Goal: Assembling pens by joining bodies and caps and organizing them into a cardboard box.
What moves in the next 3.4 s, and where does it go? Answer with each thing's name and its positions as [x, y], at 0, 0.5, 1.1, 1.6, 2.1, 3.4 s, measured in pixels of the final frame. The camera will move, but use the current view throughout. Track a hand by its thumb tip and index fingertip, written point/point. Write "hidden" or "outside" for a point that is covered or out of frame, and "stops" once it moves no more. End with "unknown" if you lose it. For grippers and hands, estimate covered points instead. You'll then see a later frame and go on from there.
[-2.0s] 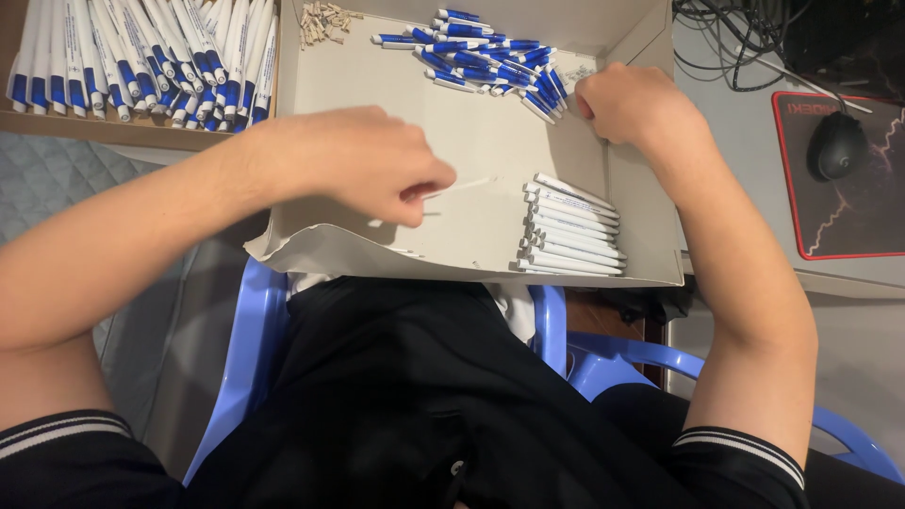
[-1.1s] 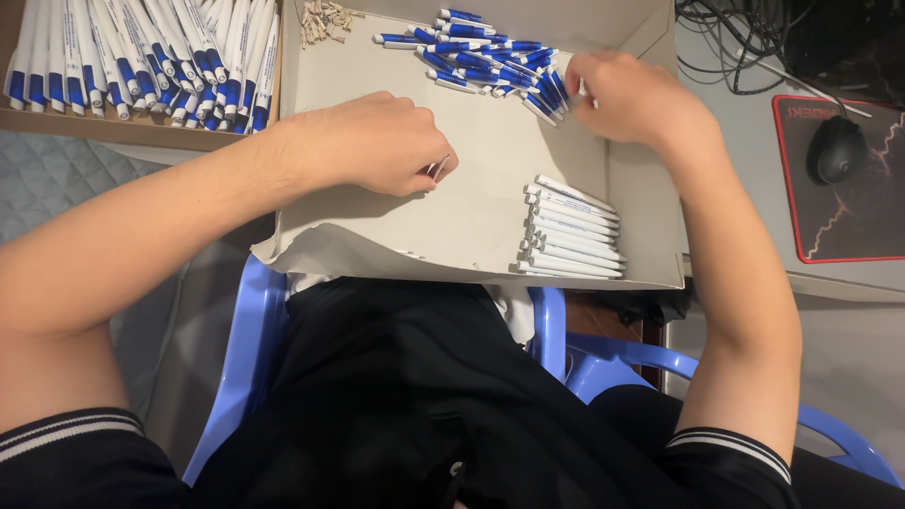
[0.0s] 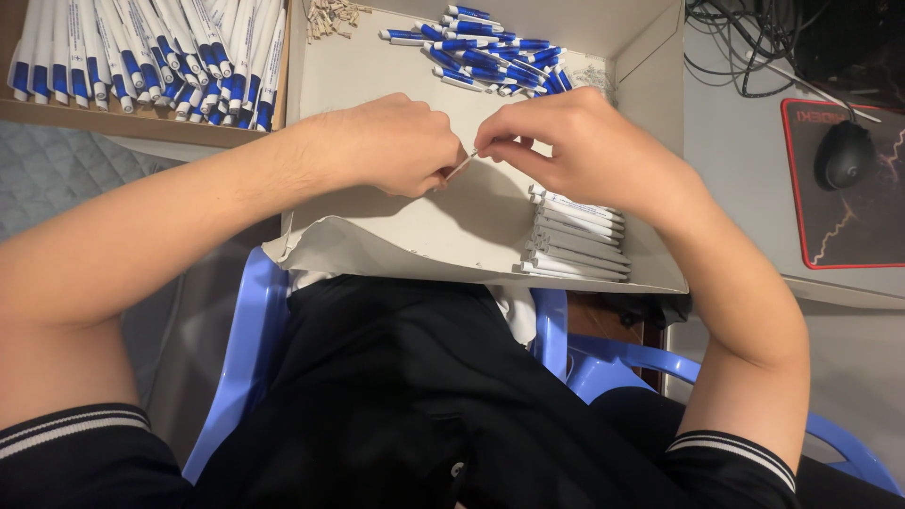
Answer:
thin white ink refill: [455, 171] [454, 171] [454, 174] [456, 175] [462, 171] [460, 75]
tiny metal spring: [477, 151] [472, 159] [465, 165] [469, 163] [486, 151] hidden
left hand: [436, 173]/[435, 180] [435, 173]/[435, 178] [431, 170]/[420, 186] [435, 170]/[422, 186] [443, 182]/[430, 184] [405, 81]/[383, 83]
right hand: [490, 152]/[484, 153] [486, 156]/[480, 158] [479, 167]/[469, 166] [475, 160]/[486, 158] [498, 123]/[546, 152] [568, 107]/[563, 88]

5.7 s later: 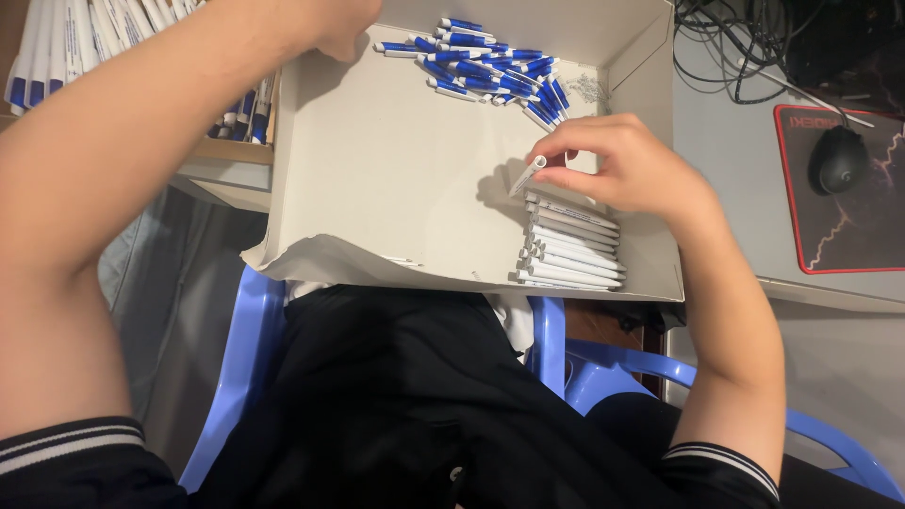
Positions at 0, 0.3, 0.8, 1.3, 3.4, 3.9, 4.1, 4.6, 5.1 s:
blue and white pen cap: [399, 48] [399, 48] [399, 48] [399, 48] [399, 48] [407, 50] [427, 60] [567, 126] [563, 142]
small beige pen plunger: hidden [412, 55] [524, 132] hidden hidden hidden hidden hidden hidden
left hand: [349, 48]/[338, 38] [415, 56]/[410, 52] [509, 133]/[504, 130] [483, 125]/[553, 138] unknown

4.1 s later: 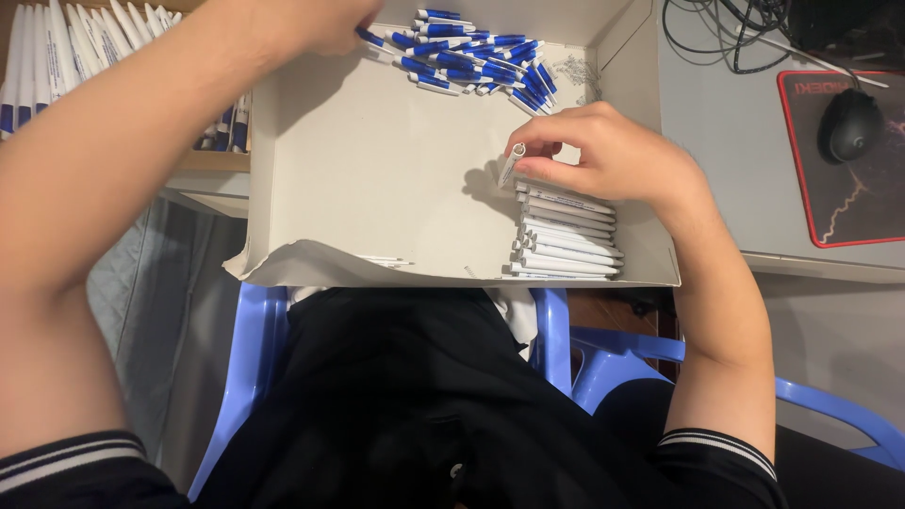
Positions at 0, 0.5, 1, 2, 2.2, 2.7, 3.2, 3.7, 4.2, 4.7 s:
white pen barrel: [511, 165] [509, 166] [507, 171] [557, 162] [552, 177] [541, 201] [494, 182] [493, 172] stops
blue and white pen cap: [398, 57] [510, 120] [501, 140] [481, 185] [450, 227] [431, 249] [355, 214] [384, 192] [384, 179] [370, 177]
right hand: [522, 166]/[515, 160] [521, 167]/[517, 160] [523, 168]/[510, 157] [530, 161]/[514, 154] [518, 174]/[494, 168] [513, 206]/[498, 174] [549, 189]/[530, 181] [547, 173]/[522, 160] [548, 173]/[533, 169] [556, 176]/[542, 165]

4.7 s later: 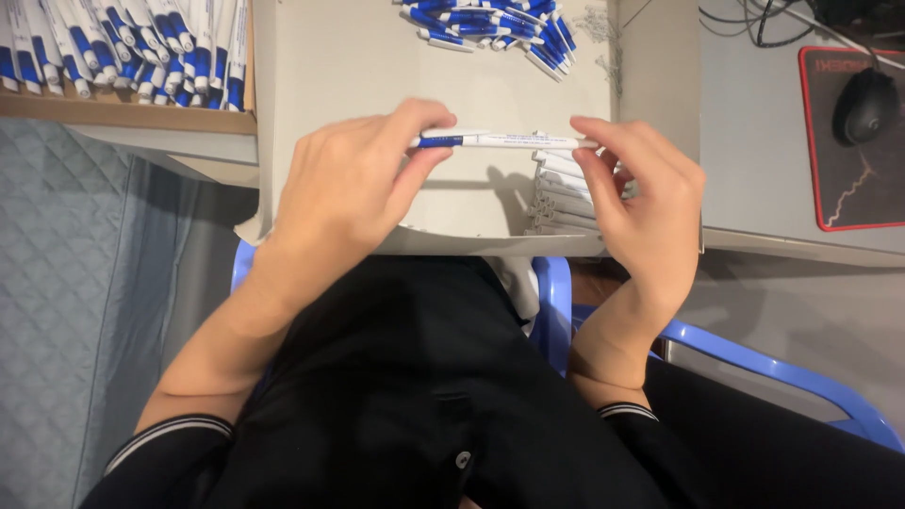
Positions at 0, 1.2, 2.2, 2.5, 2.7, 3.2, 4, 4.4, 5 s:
left hand: [446, 150]/[446, 126] [428, 141]/[444, 116] [429, 142]/[445, 117] [431, 143]/[447, 119] [432, 144]/[448, 121] stops
right hand: [587, 148]/[574, 135] [586, 151]/[578, 144] [579, 161]/[575, 148] [586, 155]/[572, 149] [587, 155]/[569, 150] [578, 169]/[571, 154] [583, 162]/[566, 156] [569, 176]/[564, 160] [580, 165]/[564, 160]

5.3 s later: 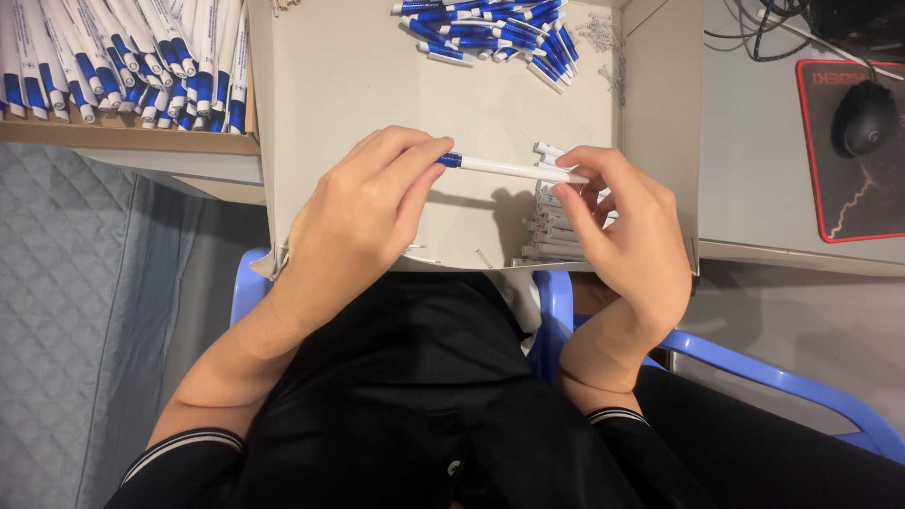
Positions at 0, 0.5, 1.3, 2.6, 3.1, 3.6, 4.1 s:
white pen barrel: [522, 171] [522, 171] [525, 173] [526, 171] [524, 177] [527, 179] outside
blue and white pen cap: [447, 160] [448, 159] [446, 157] [446, 164] [445, 162] [446, 171] [94, 29]
left hand: [432, 167]/[447, 145] [433, 168]/[449, 144] [435, 161]/[448, 146] [444, 166]/[453, 157] [445, 167]/[453, 154] [449, 173]/[457, 163] [104, 42]/[90, 8]
right hand: [565, 187]/[563, 171] [581, 182]/[567, 182] [569, 190]/[568, 183] [576, 180]/[562, 186] [576, 184]/[570, 210] [586, 181]/[573, 204] [563, 190]/[565, 186]

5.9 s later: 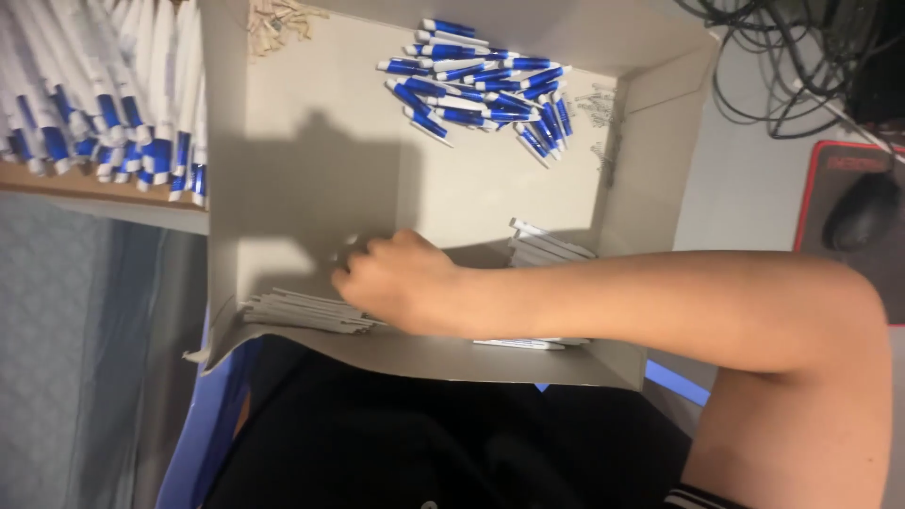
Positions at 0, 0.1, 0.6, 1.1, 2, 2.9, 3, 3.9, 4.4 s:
thin white ink refill: hidden hidden hidden hidden [397, 93] [393, 125] [394, 124] stops
right hand: [386, 286]/[369, 283] [379, 287]/[366, 284] [369, 292]/[366, 296] [413, 229]/[399, 221] [483, 295]/[525, 271] [501, 288]/[512, 287] [501, 292]/[510, 293] [470, 295]/[485, 289] [481, 245]/[498, 234]

